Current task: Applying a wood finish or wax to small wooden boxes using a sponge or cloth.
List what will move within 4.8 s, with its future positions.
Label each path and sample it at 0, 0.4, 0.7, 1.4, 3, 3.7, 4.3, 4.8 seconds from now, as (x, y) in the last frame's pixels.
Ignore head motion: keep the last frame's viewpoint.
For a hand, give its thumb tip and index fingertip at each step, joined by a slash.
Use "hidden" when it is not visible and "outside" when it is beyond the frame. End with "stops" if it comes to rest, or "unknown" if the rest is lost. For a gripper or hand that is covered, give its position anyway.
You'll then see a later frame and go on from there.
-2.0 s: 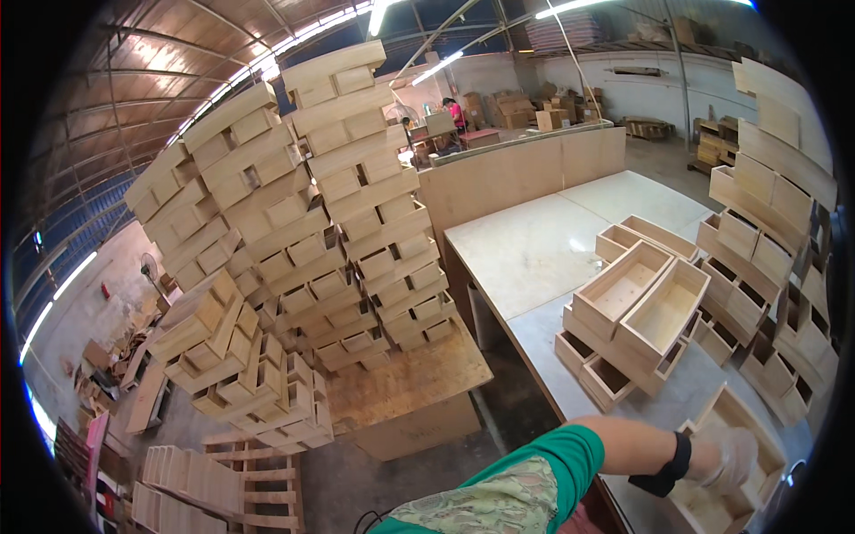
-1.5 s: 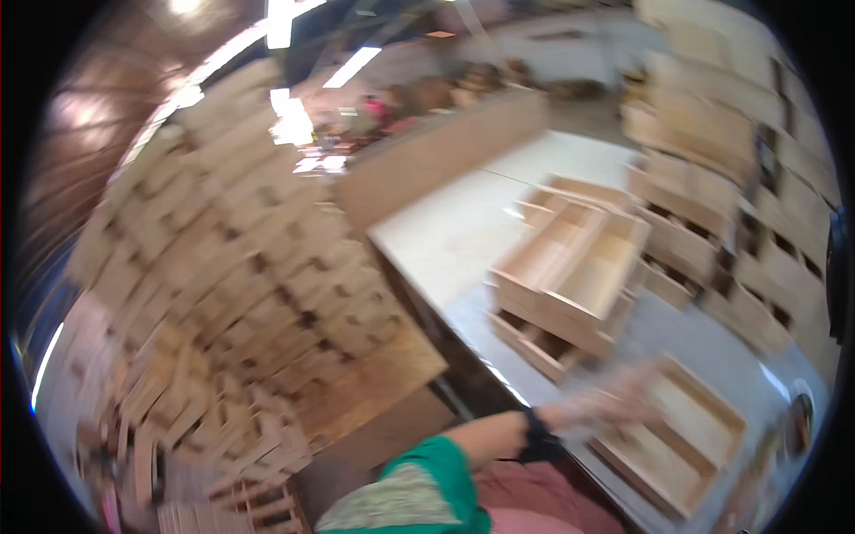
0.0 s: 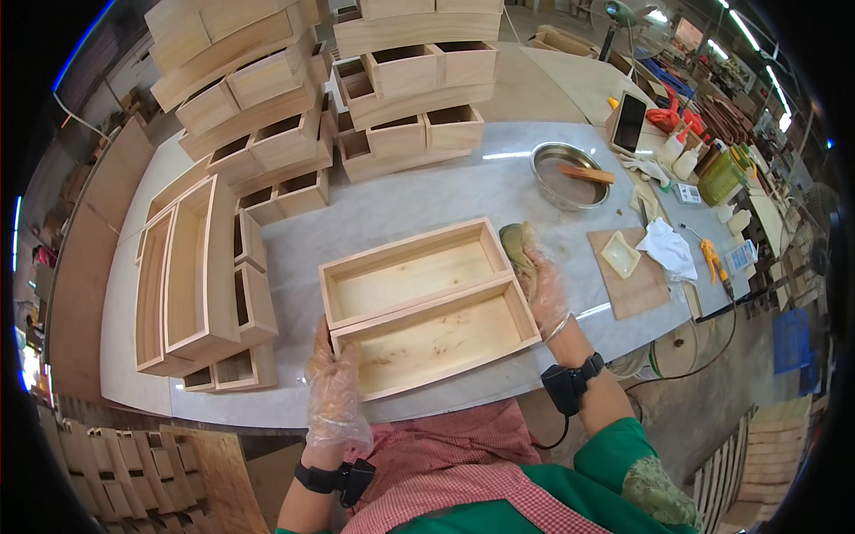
rectangular wooden box: (415, 272) (418, 271) (419, 271) (420, 272) (399, 279) (416, 273) (409, 277) (408, 273)
small greenish wadded cloth: (517, 254) (517, 251) (568, 204) (563, 190) (421, 226) (346, 331) (419, 246) (472, 222)
left hand: (353, 338)/(336, 316) (356, 337)/(325, 311) (354, 343)/(347, 311) (354, 350)/(350, 326) (365, 339)/(354, 311) (369, 359)/(336, 324) (358, 361)/(336, 316) (355, 364)/(349, 322)
right hand: (527, 260)/(519, 244) (527, 246)/(519, 237) (565, 226)/(567, 214) (572, 192)/(573, 193) (439, 244)/(431, 235) (379, 340)/(364, 333) (446, 251)/(432, 257) (479, 240)/(475, 239)

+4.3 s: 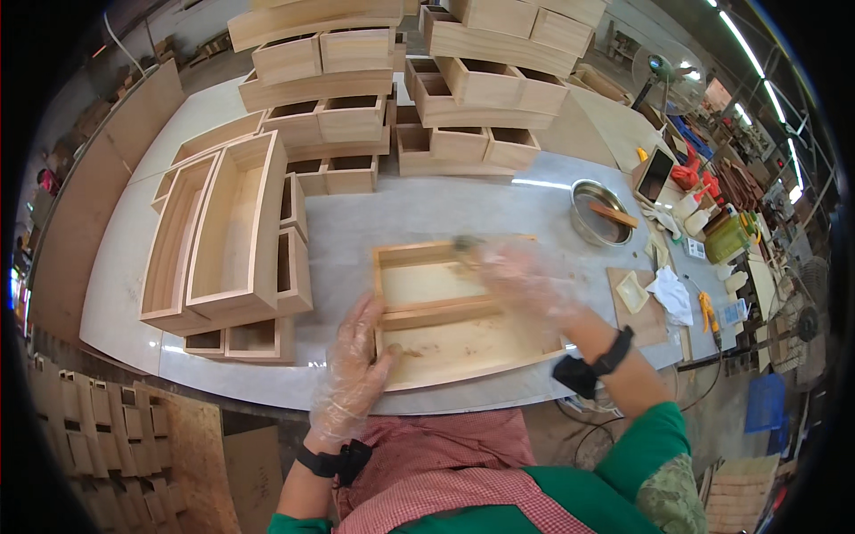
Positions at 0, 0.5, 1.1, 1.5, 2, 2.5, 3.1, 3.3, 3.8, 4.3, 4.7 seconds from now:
rectangular wooden box: (468, 346) (472, 342) (470, 341) (490, 333) (457, 341) (478, 332) (479, 328) (459, 330) (465, 323) (453, 328) (464, 352)
small greenish wadded cloth: (468, 250) (513, 238) (566, 291) (412, 298) (513, 285) (354, 333) (493, 334) (535, 332) (530, 325) (541, 336) (549, 345)
left hand: (391, 349)/(376, 300) (391, 352)/(392, 309) (385, 348)/(389, 306) (386, 348)/(389, 303) (404, 352)/(381, 307) (411, 395)/(392, 349) (413, 385)/(397, 324) (404, 376)/(388, 315) (421, 373)/(404, 310) (400, 387)/(376, 324) (413, 411)/(382, 333)
right hand: (492, 259)/(477, 262) (517, 256)/(513, 254) (568, 321)/(558, 296) (432, 330)/(429, 325) (533, 290)/(534, 280) (372, 371)/(368, 364) (396, 393)/(394, 384) (517, 365)/(509, 356) (514, 350)/(514, 353) (526, 350)/(519, 336) (558, 377)/(541, 351)

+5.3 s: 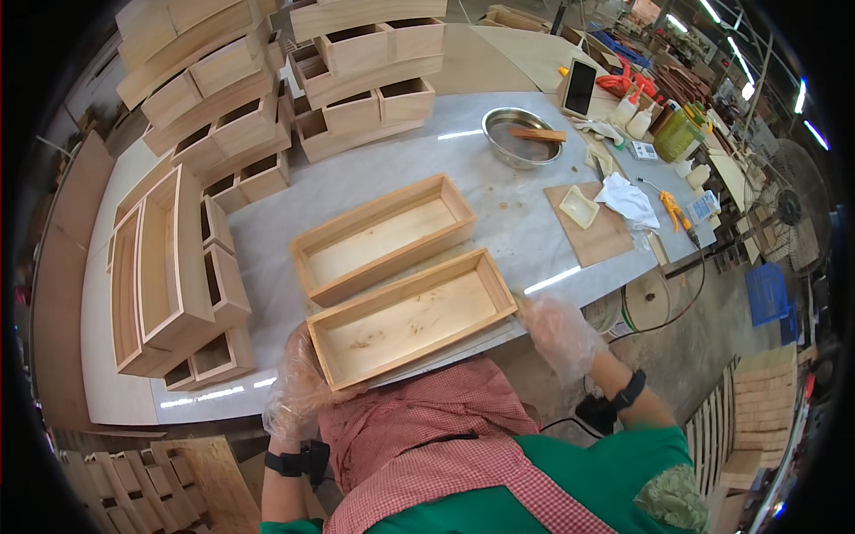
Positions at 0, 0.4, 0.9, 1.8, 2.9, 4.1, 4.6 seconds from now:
rectangular wooden box: (413, 316) (411, 316) (415, 314) (408, 318) (413, 314) (372, 299) (411, 280)
small greenish wadded cloth: (521, 306) (516, 291) (530, 287) (401, 345) (330, 307) (438, 237) (343, 297)
left hand: (368, 387)/(320, 319) (368, 387)/(318, 318) (369, 380)/(322, 316) (372, 376)/(327, 316) (372, 375)/(334, 323) (345, 365)/(312, 319) (375, 373)/(344, 313)
right hand: (534, 318)/(517, 298) (529, 319)/(513, 295) (525, 323)/(516, 300) (434, 382)/(404, 362) (368, 340)/(367, 329) (443, 259)/(427, 235) (370, 322)/(369, 309)

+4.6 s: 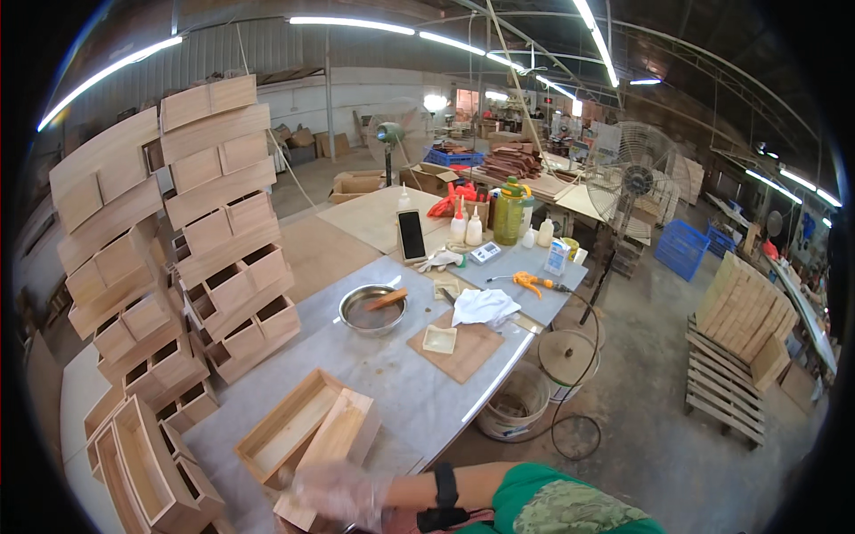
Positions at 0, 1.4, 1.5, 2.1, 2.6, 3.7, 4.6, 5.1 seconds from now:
small greenish wadded cloth: (286, 478) (274, 509) (273, 512) (305, 506) outside (312, 475) (367, 396) (389, 381)
left hand: (337, 526)/(294, 490) (340, 527)/(298, 493) (342, 527)/(300, 492) (340, 526)/(302, 495) (339, 530)/(305, 505) stops
right hand: (313, 490)/(310, 482) (308, 485)/(304, 481) (307, 526)/(308, 528) (322, 518)/(310, 515) outside (341, 464)/(328, 458) (385, 418)/(362, 405) (402, 404)/(387, 391)

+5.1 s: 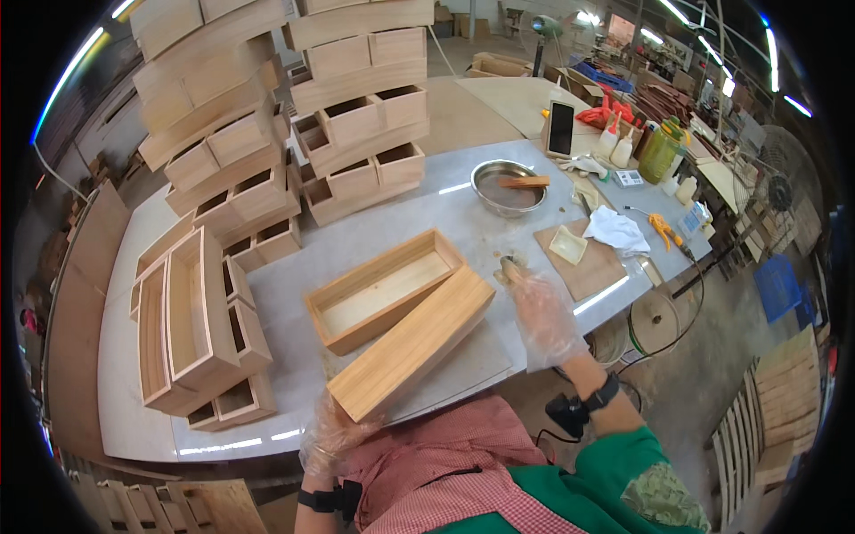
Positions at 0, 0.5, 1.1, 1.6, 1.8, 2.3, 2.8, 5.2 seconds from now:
rectangular wooden box: (412, 343) (412, 336) (392, 349) (367, 336) (352, 310) (348, 335) (352, 325) (378, 315)
small greenish wadded cloth: (509, 270) (368, 384) (497, 258) (375, 257) (280, 343) (263, 300) (294, 261) (491, 236)
left hand: (387, 416)/(361, 377) (382, 413)/(357, 380) (365, 418)/(319, 366) (394, 383)/(331, 300) (377, 380)/(338, 322) (375, 363)/(333, 304) (374, 358)/(326, 295) (392, 345)/(347, 294)
right hand: (512, 299)/(503, 279) (407, 403)/(381, 379) (509, 290)/(499, 261) (410, 297)/(394, 286) (344, 390)/(325, 382) (317, 330)/(268, 319) (337, 280)/(294, 270) (504, 269)/(498, 254)

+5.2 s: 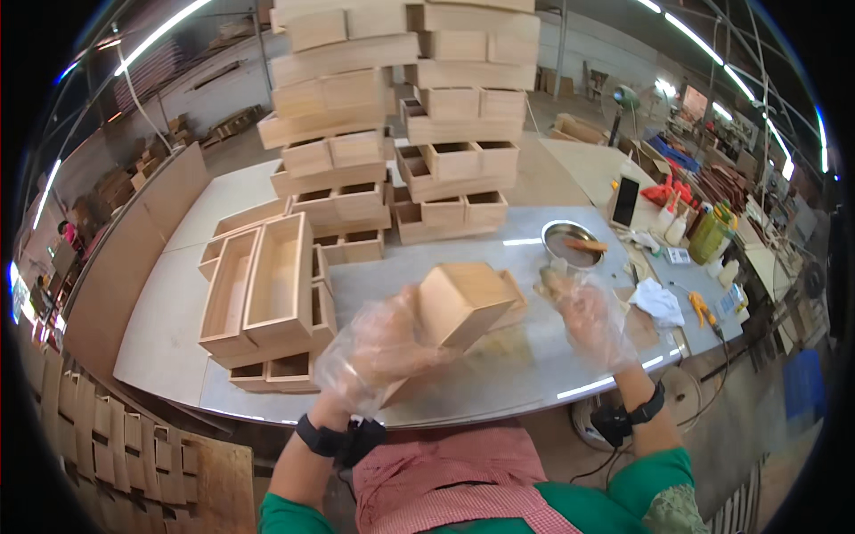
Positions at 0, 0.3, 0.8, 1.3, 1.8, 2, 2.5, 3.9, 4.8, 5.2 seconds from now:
rectangular wooden box: (452, 320) (463, 356) (420, 370) (448, 360) stops
small greenish wadded cloth: (550, 280) (520, 308) (443, 345) (433, 351) (433, 351) (523, 304) (558, 317) (466, 329) (358, 426) (397, 375)
left hand: (459, 345)/(429, 299) (490, 371)/(470, 339) (388, 423)/(362, 384) (422, 413)/(399, 384) (422, 414)/(402, 387) (419, 416)/(396, 386) (419, 416)/(394, 384) (424, 410)/(398, 383) (410, 421)/(388, 388) (418, 413)/(399, 383)
right hand: (556, 310)/(554, 297) (537, 326)/(528, 311) (449, 371)/(448, 370) (453, 367)/(443, 360) (460, 367)/(453, 360) (511, 338)/(508, 331) (553, 337)/(546, 324) (473, 360)/(467, 350) (393, 432)/(391, 429) (417, 408)/(396, 399)

